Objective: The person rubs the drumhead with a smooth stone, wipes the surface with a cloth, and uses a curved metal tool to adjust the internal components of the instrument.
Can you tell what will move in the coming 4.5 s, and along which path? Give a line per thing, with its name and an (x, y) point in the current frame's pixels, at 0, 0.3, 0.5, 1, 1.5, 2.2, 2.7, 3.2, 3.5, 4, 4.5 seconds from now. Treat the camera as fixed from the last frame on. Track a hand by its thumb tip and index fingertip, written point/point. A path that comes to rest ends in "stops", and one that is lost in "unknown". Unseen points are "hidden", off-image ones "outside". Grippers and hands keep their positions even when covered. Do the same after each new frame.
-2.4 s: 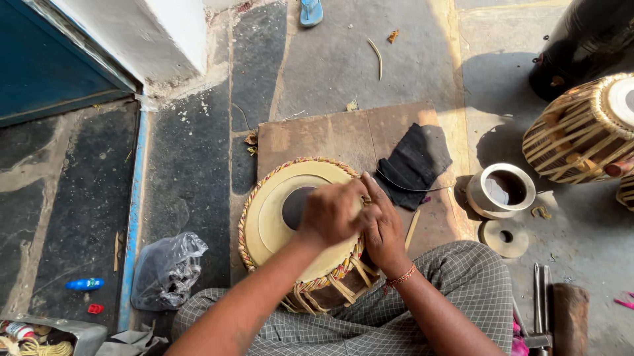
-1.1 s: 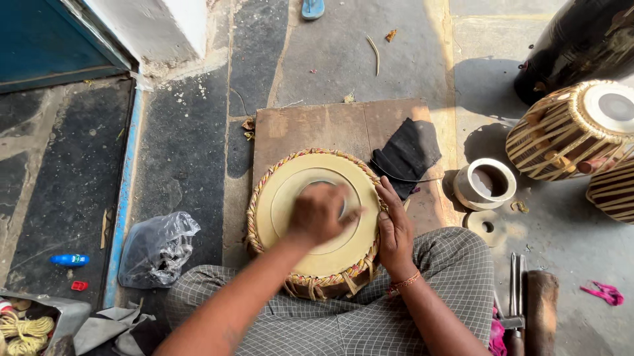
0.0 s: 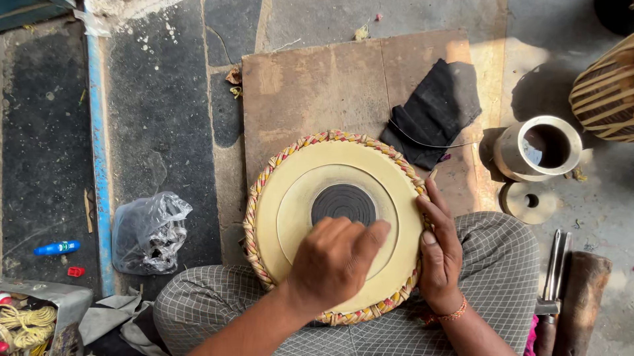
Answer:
tabla drum with cream head and braided red-yellow rim: (335, 227) (341, 226) (346, 226) (341, 228) (334, 221) (337, 228) (342, 234) (349, 228) (350, 210) (346, 219) (370, 215)
smooth black stone: hidden hidden hidden hidden hidden hidden (467, 341) (467, 283) (469, 272) hidden hidden
left hand: (363, 220)/(373, 207) (349, 212)/(359, 191) (325, 188)/(324, 162) (398, 237)/(375, 215) (394, 218)/(373, 202) (505, 341)/(484, 317) (363, 334)/(340, 266) (376, 303)/(353, 232) (404, 247)/(399, 187) (349, 189)/(337, 145) (329, 162)/(333, 126)
right hand: (428, 234)/(420, 198) (430, 234)/(424, 198) (436, 233)/(429, 204) (429, 234)/(422, 200) (420, 230)/(414, 197) (474, 259)/(453, 226) (482, 338)/(455, 328) (460, 255)/(460, 252) (450, 239)/(473, 244) (370, 166)/(371, 158) (312, 261)/(309, 249)

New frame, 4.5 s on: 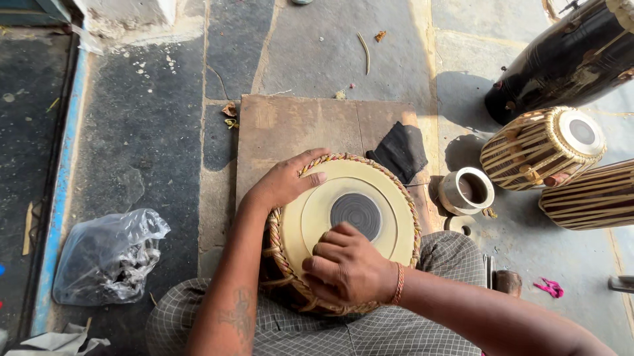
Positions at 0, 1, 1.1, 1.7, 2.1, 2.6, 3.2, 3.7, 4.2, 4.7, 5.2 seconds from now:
left hand: (324, 174)/(325, 146) (324, 176)/(322, 155) (323, 178)/(320, 159) (335, 169)/(334, 153) (332, 173)/(333, 156) (327, 156)/(316, 150) (338, 177)/(331, 156) (337, 166)/(326, 146) (335, 177)/(327, 158) (328, 163)/(324, 151) (315, 169)/(319, 164)
right hand: (321, 253)/(322, 239) (325, 232)/(333, 225) (331, 192)/(341, 189) (320, 263)/(332, 254) (326, 245)/(330, 237) (345, 218)/(353, 206) (343, 215)/(350, 203) (335, 266)/(349, 255) (346, 214)/(359, 209) (326, 257)/(335, 244) (317, 214)/(314, 205)

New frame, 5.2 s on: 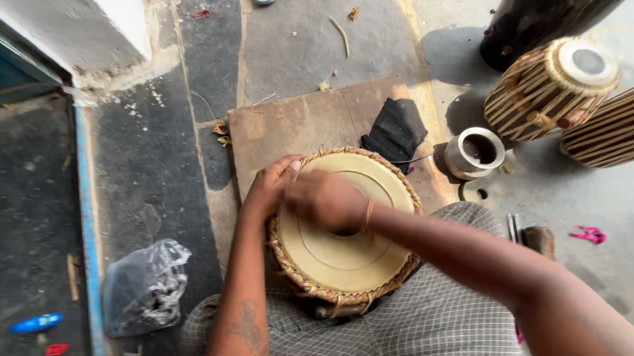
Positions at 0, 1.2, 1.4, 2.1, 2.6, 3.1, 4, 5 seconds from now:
tabla drum with cream head and braided red-yellow rim: (344, 228) (330, 220) (330, 220) (330, 220) (330, 220) (330, 220) (333, 229) (348, 230)
smooth black stone: hidden (396, 146) (392, 145) (380, 145) (371, 139) (375, 138) hidden hidden
left hand: (295, 169)/(299, 163) (376, 178)/(349, 141) (381, 189)/(362, 159) (375, 277)/(336, 223) (373, 271)/(336, 215) (356, 256)/(312, 208) (353, 272)/(318, 222) (302, 165)/(308, 151)
right hand: (302, 212)/(297, 204) (403, 110)/(392, 123) (402, 109)/(390, 121) (396, 104)/(385, 119) (388, 98)/(380, 116) (393, 97)/(384, 116) (325, 165)/(338, 167) (303, 207)/(310, 199)

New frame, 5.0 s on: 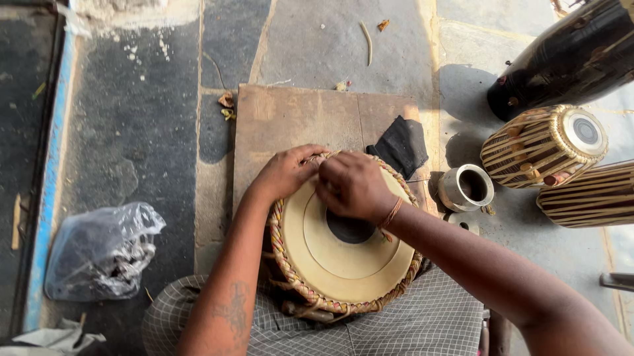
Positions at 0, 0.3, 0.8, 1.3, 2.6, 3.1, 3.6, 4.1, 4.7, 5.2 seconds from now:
tabla drum with cream head and braided red-yellow rim: (343, 235) (340, 235) (324, 235) (309, 237) (317, 236) (317, 232) (322, 234) stops
smooth black stone: hidden hidden (433, 151) hidden (408, 231) stops
left hand: (320, 162)/(327, 150) (312, 168)/(318, 157) (304, 159)/(307, 153) (295, 161)/(301, 154) (302, 161)/(307, 154) stops
right hand: (318, 206)/(327, 199) (297, 201)/(304, 193) (433, 127)/(434, 133) (386, 209)/(384, 205) (416, 162)/(423, 155) (458, 188)/(460, 193) (394, 178)/(384, 152) (390, 182)/(379, 157) (384, 192)/(374, 172) (389, 191)/(378, 164)

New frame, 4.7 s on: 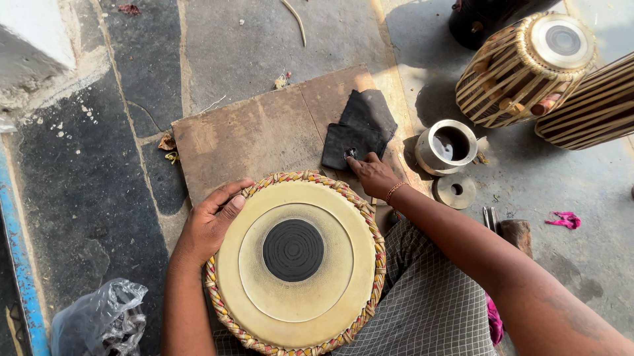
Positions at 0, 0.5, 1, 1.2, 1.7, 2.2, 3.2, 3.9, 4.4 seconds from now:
tabla drum with cream head and braided red-yellow rim: (295, 265) (295, 264) (294, 262) (292, 263) (293, 267) (296, 264) (316, 249) stops
left hand: (241, 199)/(249, 185) (241, 197)/(248, 181) (233, 196)/(238, 183) (222, 212)/(196, 180) (320, 347)/(285, 292) outside/(390, 289) (271, 179)/(278, 164) (272, 177)/(276, 176) (266, 177)/(267, 178)
right hand: (367, 177)/(351, 157) (372, 174)/(353, 147) (374, 149)/(367, 131) (378, 155)/(366, 137) (383, 154)/(371, 136) (392, 151)/(382, 127) (318, 319)/(301, 236) (306, 313)/(293, 236) (311, 337)/(298, 250)

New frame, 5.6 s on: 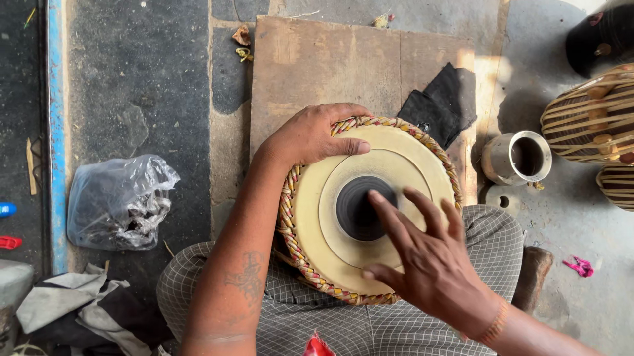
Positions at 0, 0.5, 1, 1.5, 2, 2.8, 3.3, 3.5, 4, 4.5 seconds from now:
left hand: (371, 153)/(369, 114) (369, 154)/(367, 117) (371, 147)/(360, 112) (376, 154)/(375, 102) (375, 155)/(370, 113) (370, 153)/(364, 108) (373, 153)/(367, 103) (368, 152)/(362, 108) (360, 145)/(319, 92) (376, 154)/(376, 112)
right hand: (364, 275)/(376, 191) (357, 308)/(370, 217) (355, 268)/(367, 193) (383, 306)/(387, 218) (368, 308)/(377, 219) (364, 306)/(366, 220) (366, 273)/(371, 198) (374, 300)/(378, 215) (399, 269)/(409, 203) (384, 266)/(393, 191)

